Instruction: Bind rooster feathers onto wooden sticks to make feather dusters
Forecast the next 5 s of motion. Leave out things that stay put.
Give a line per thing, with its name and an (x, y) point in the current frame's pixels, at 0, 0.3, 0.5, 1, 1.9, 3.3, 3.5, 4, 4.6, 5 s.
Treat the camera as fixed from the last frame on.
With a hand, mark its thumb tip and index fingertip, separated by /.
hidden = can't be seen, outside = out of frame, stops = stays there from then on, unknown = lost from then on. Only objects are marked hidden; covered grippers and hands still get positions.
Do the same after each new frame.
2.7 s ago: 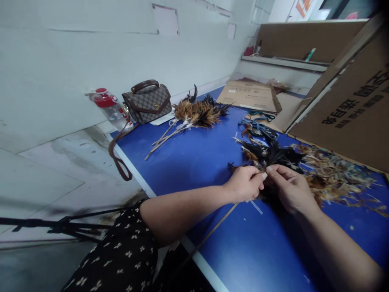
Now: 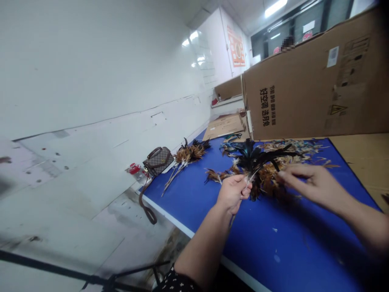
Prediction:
wooden stick with black feathers: (249, 179) (253, 185) (252, 188) (250, 189) (250, 190) (246, 197) (235, 193) (196, 185) (186, 184) (193, 182)
left hand: (254, 178)/(249, 185) (258, 185)/(255, 193) (256, 185)/(255, 194) (255, 188)/(254, 193) (254, 190)/(253, 202) (250, 198)/(250, 210) (237, 192)/(240, 197) (198, 181)/(202, 186) (188, 182)/(193, 186) (195, 180)/(200, 185)
right hand: (277, 174)/(285, 184) (257, 185)/(259, 188) (256, 187)/(261, 192) (256, 185)/(262, 192) (250, 184)/(260, 192) (246, 193)/(255, 205) (246, 196)/(246, 196) (232, 188)/(234, 190) (223, 181)/(225, 183) (241, 166)/(245, 168)

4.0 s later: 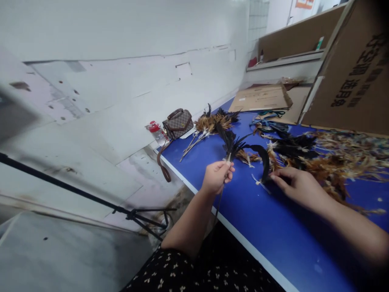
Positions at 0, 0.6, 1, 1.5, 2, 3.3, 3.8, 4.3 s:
wooden stick with black feathers: (228, 164) (215, 159) (224, 159) (226, 158) (243, 164) (249, 169) (251, 169) (263, 177)
black rooster feather: hidden hidden hidden (297, 144) (291, 193) hidden hidden hidden
left hand: (235, 161)/(233, 165) (219, 157)/(221, 163) (228, 158)/(230, 164) (230, 157)/(231, 163) (248, 165)/(247, 172) (253, 168)/(251, 178) (256, 168)/(253, 179) (266, 177)/(262, 187)
right hand: (271, 177)/(270, 180) (254, 165)/(255, 168) (285, 154)/(287, 158) (302, 144)/(302, 144) (302, 189)/(291, 182) (348, 146)/(333, 146) (270, 196)/(260, 178) (269, 171)/(277, 183)

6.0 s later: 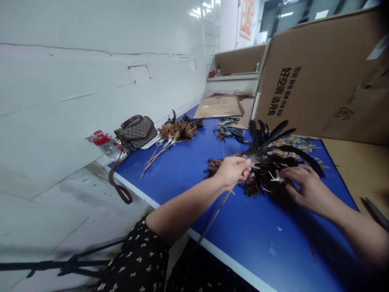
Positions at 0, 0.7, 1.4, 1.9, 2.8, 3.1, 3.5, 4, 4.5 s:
wooden stick with black feathers: (250, 162) (272, 184) (270, 182) (278, 191) (273, 187) (274, 186) (279, 191) (276, 184) (284, 194)
left hand: (253, 160)/(252, 168) (278, 185)/(272, 191) (278, 181)/(268, 190) (285, 190)/(275, 199) (278, 184)/(271, 196) (283, 187)/(272, 195) (287, 190)/(277, 202) (284, 185)/(275, 193) (293, 197)/(283, 205)
right hand: (285, 180)/(277, 179) (282, 190)/(278, 189) (302, 184)/(302, 180) (285, 186)/(283, 194) unknown

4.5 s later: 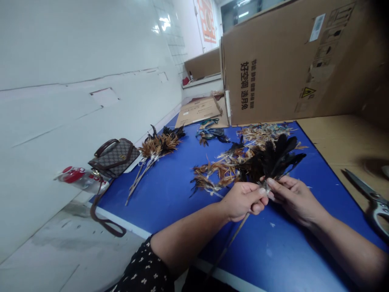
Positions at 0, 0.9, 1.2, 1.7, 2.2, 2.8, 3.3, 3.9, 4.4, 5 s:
wooden stick with black feathers: (266, 187) (269, 193) (263, 186) (265, 187) (266, 188) (264, 191) (266, 192) (221, 159) (209, 155) (215, 157)
left hand: (271, 190)/(267, 200) (270, 195)/(273, 201) (267, 186)/(264, 197) (271, 187)/(266, 197) (270, 187)/(267, 198) (272, 193)/(267, 204) (273, 196)/(266, 204) (227, 159)/(223, 162) (215, 155)/(212, 157) (220, 157)/(216, 163)
right hand: (268, 182)/(267, 187) (273, 188)/(272, 190) (268, 183)/(270, 191) (268, 181)/(274, 196) (269, 185)/(266, 194) (268, 188)/(267, 192) (271, 186)/(270, 193) (282, 171)/(280, 172) (251, 169)/(248, 168) (240, 164)/(239, 162)

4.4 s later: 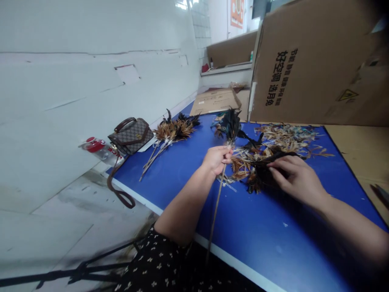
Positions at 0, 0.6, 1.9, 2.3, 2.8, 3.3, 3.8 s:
wooden stick with black feathers: (229, 147) (235, 150) (266, 179) (266, 174) (255, 162) (257, 163) (257, 168)
left hand: (235, 148)/(232, 150) (240, 151)/(236, 156) (270, 181)/(264, 184) (272, 176)/(263, 183) (262, 164)/(254, 171) (265, 164)/(256, 174) (267, 175)/(258, 177)
right hand: (271, 168)/(267, 167) (256, 161)/(255, 159) unknown

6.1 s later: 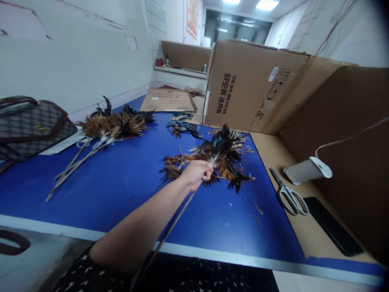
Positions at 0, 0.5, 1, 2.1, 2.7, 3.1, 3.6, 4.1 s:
wooden stick with black feathers: (212, 164) (212, 163) (211, 160) (222, 170) (222, 171) (222, 171) (221, 170) (217, 169)
left hand: (217, 166)/(211, 172) (215, 165)/(211, 171) (211, 163)/(210, 167) (227, 171)/(222, 179) (223, 175)/(221, 176) (224, 172)/(217, 167) (224, 171)/(217, 168) (221, 169)/(215, 168)

